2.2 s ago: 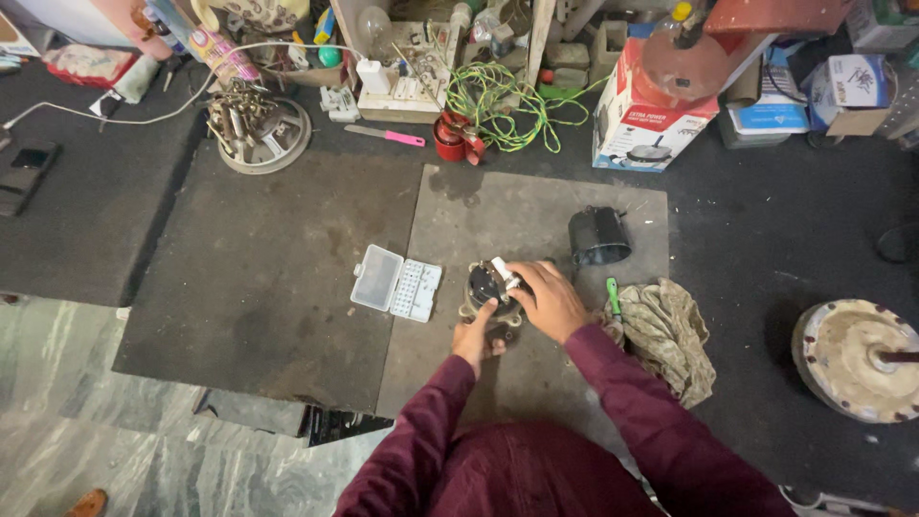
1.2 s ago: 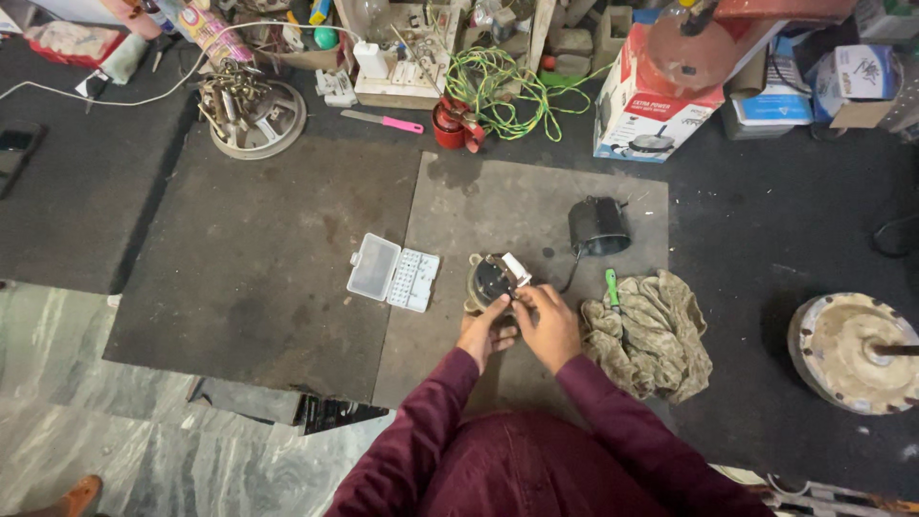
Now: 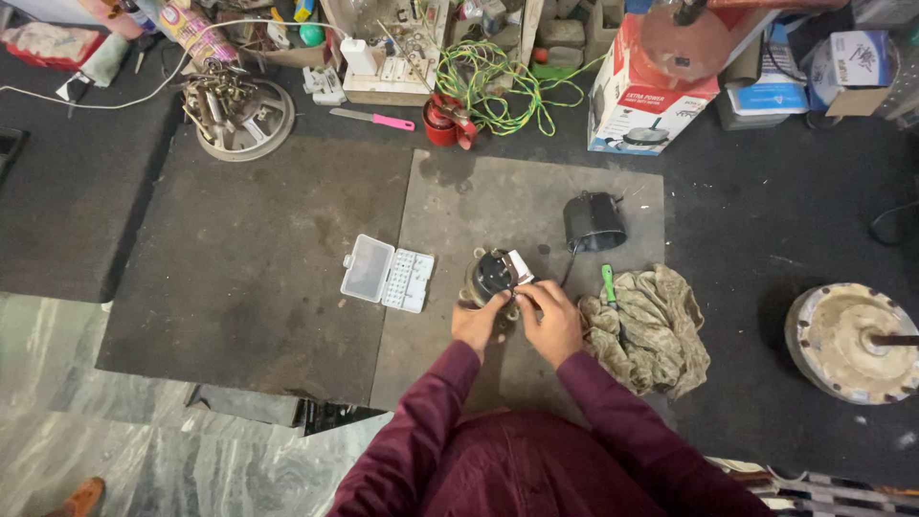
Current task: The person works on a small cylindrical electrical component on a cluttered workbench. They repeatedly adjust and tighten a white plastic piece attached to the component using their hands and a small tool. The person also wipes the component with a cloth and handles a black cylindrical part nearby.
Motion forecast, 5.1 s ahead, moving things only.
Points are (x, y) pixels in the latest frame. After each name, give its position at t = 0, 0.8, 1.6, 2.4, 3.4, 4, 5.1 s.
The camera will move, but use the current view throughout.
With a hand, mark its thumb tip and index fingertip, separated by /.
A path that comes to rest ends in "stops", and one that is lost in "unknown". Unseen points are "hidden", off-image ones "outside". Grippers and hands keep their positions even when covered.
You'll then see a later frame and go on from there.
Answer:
right hand: (520, 299)/(520, 288) (515, 295)/(515, 287) (521, 298)/(512, 255) (525, 289)/(521, 259) (523, 251)/(517, 246) (533, 240)/(535, 224) (509, 300)/(509, 289)

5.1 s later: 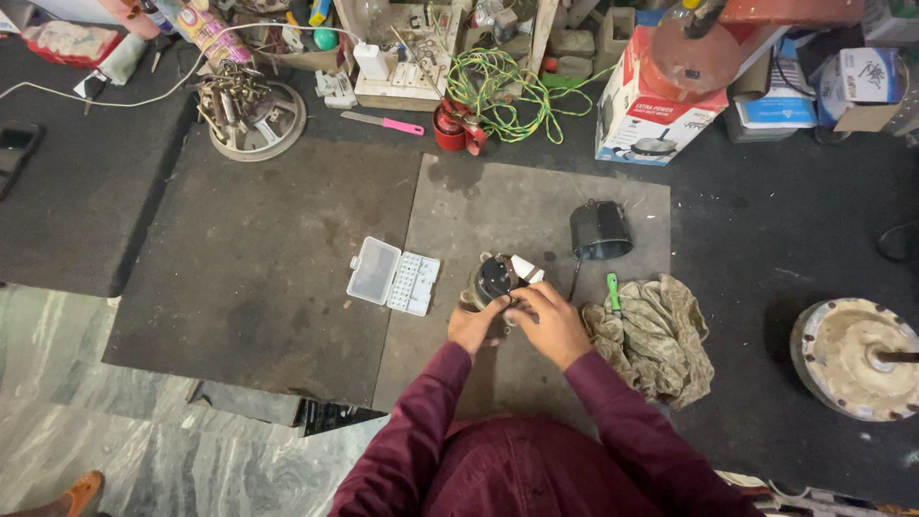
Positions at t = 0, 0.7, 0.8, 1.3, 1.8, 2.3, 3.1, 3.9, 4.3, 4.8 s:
right hand: (516, 305)/(516, 294) (512, 302)/(516, 292) (510, 304)/(516, 292) (514, 301)/(525, 299) (538, 274)/(537, 260) (538, 254)/(528, 262) (531, 260)/(518, 258) (525, 232)/(517, 230) (514, 308)/(517, 297) (516, 311)/(519, 304)

